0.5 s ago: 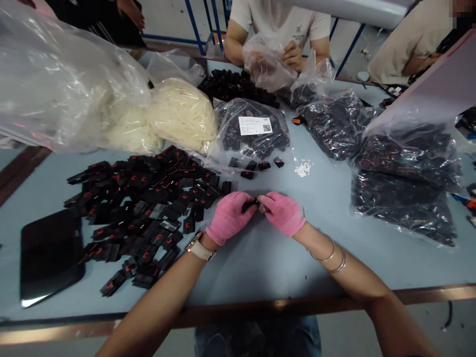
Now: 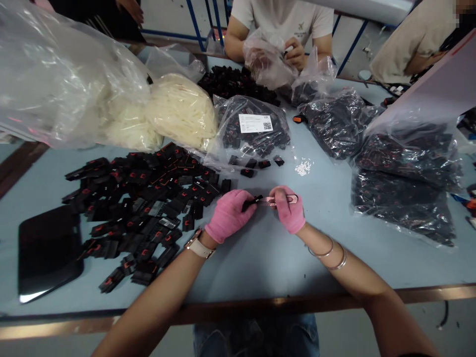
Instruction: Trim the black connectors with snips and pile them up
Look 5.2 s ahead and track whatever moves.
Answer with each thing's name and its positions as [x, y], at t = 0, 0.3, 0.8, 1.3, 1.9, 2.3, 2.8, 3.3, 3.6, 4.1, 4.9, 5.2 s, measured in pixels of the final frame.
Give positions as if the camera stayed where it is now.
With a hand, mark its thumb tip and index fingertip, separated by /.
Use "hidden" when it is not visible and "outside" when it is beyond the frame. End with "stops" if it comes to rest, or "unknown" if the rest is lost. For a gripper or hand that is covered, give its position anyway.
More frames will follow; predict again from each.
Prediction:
metal snips: [281, 199] [278, 203] [276, 206] [276, 205] [277, 204] [278, 203] [279, 203] [277, 203] [277, 204] [277, 204] [285, 195] [290, 187]
black connector: [252, 201] [252, 201] [251, 202] [252, 202] [252, 202] [252, 202] [253, 201] [252, 201] [252, 202] [252, 202] [231, 181] hidden
left hand: [254, 204]/[251, 203] [254, 204]/[251, 203] [254, 204]/[251, 204] [254, 204]/[251, 204] [254, 204]/[252, 204] [254, 204]/[252, 204] [254, 204]/[251, 203] [254, 203]/[251, 203] [254, 204]/[252, 203] [254, 203]/[251, 204] [233, 190]/[232, 190] [239, 193]/[244, 186]
right hand: [276, 190]/[270, 200] [272, 196]/[268, 202] [263, 198]/[264, 208] [265, 197]/[263, 206] [267, 196]/[264, 203] [269, 195]/[266, 203] [267, 195]/[265, 203] [266, 195]/[265, 203] [267, 195]/[265, 203] [265, 197]/[263, 204] [283, 180]/[282, 198] [285, 177]/[279, 191]

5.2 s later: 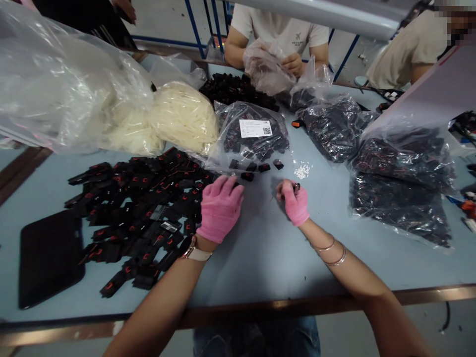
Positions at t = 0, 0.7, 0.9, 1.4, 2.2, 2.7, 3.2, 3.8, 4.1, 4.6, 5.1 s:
metal snips: [290, 190] [260, 180] [275, 197] [276, 205] [322, 172] [313, 175] [319, 178] [311, 178] [311, 180] [315, 177] [305, 179]
black connector: [247, 177] [249, 180] [260, 200] [262, 210] [268, 217] [265, 218] [265, 217] [264, 217] [264, 217] [262, 215] [260, 213]
left hand: [240, 196]/[244, 190] [240, 196]/[244, 188] [247, 198]/[251, 191] [267, 221]/[264, 202] [268, 225]/[272, 214] [267, 222]/[269, 214] [267, 221]/[268, 214] [267, 221]/[268, 214] [267, 221]/[268, 214] [262, 220]/[266, 211] [260, 216]/[261, 212]
right hand: [284, 181]/[279, 194] [250, 186]/[253, 182] [267, 203]/[263, 196] [266, 209]/[261, 205] [314, 173]/[313, 174] [306, 177]/[307, 176] [312, 182]/[312, 187] [306, 182]/[304, 180] [305, 182]/[303, 180] [309, 179]/[308, 181] [295, 185]/[296, 187]

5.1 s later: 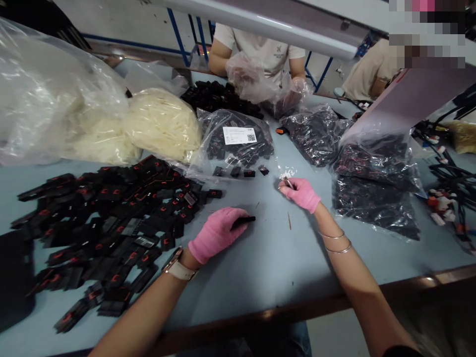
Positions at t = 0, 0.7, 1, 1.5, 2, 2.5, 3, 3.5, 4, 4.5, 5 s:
metal snips: [289, 183] [258, 214] [256, 217] [250, 224] [253, 223] [260, 211] [257, 216] [255, 218] [265, 209] [265, 209] [269, 214]
right hand: [280, 189]/[281, 192] [251, 218]/[248, 216] [252, 221]/[247, 219] [252, 223]/[247, 220] [249, 223]/[245, 219] [254, 213]/[244, 206] [253, 218]/[241, 206] [249, 220]/[238, 213] [265, 196]/[259, 209] [262, 200]/[258, 210] [259, 206]/[258, 216]

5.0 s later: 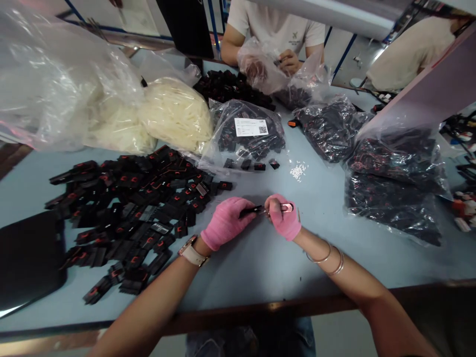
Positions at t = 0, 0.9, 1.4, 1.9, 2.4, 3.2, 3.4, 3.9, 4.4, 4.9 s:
metal snips: [280, 208] [283, 207] [279, 205] [281, 208] [278, 207] [281, 209] [283, 200] [290, 198] [269, 171] [273, 205]
black connector: [260, 167] [260, 167] [260, 167] [260, 167] [260, 167] [260, 167] [260, 167] [260, 167] [260, 167] [259, 203]
black connector: [274, 164] [274, 164] [274, 164] [274, 164] [274, 164] [274, 164] [274, 164] [274, 164] [271, 179] [268, 192]
left hand: [254, 213]/[253, 210] [254, 213]/[253, 210] [254, 213]/[253, 211] [254, 213]/[253, 210] [254, 213]/[252, 210] [254, 212]/[252, 211] [254, 214]/[258, 206] [233, 195]/[234, 192] [250, 205]/[253, 201] [256, 210]/[257, 198]
right hand: [270, 200]/[268, 210] [274, 198]/[270, 209] [270, 197]/[267, 209] [271, 198]/[269, 209] [268, 199]/[266, 210] [270, 199]/[268, 210] [281, 191]/[276, 201] [288, 181]/[285, 202] [263, 172]/[267, 161] [263, 211]/[263, 198]

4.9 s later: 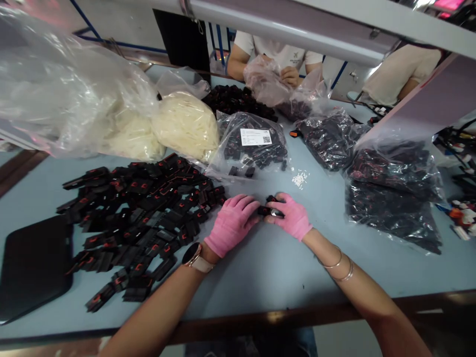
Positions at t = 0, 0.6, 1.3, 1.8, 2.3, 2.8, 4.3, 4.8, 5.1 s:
metal snips: [275, 212] [316, 186] [308, 190] [279, 217] [275, 219] [276, 224] [302, 193] [273, 220] [272, 221]
black connector: [263, 210] [264, 223] [260, 222] [255, 220] [254, 222] [255, 221] [258, 220] [254, 221] [255, 221]
left hand: [259, 217]/[260, 205] [261, 224]/[263, 221] [261, 225]/[260, 219] [260, 222]/[257, 221] stops
right hand: [265, 218]/[265, 205] [307, 183]/[306, 189] [302, 189]/[301, 187] [267, 217]/[262, 218] [264, 219]/[261, 218] [268, 222]/[261, 218] [293, 192]/[292, 190] [267, 220]/[262, 218] [270, 221]/[261, 218]

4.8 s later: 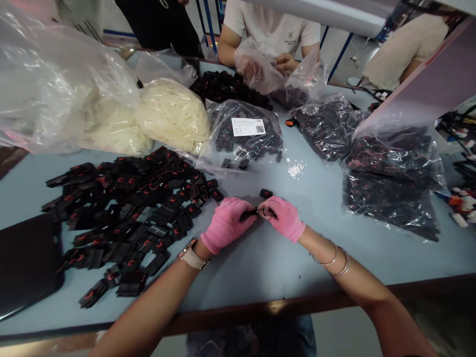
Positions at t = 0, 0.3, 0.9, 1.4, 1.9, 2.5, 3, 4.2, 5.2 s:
metal snips: [269, 212] [268, 214] [267, 216] [265, 219] [287, 207] [277, 206] stops
right hand: [262, 212]/[257, 211] [266, 213]/[256, 211] [263, 214]/[254, 212] [263, 215]/[255, 213] [289, 193]/[273, 202] [274, 197]/[272, 207] [273, 199]/[270, 208] [272, 200]/[270, 209] [269, 202]/[267, 210]

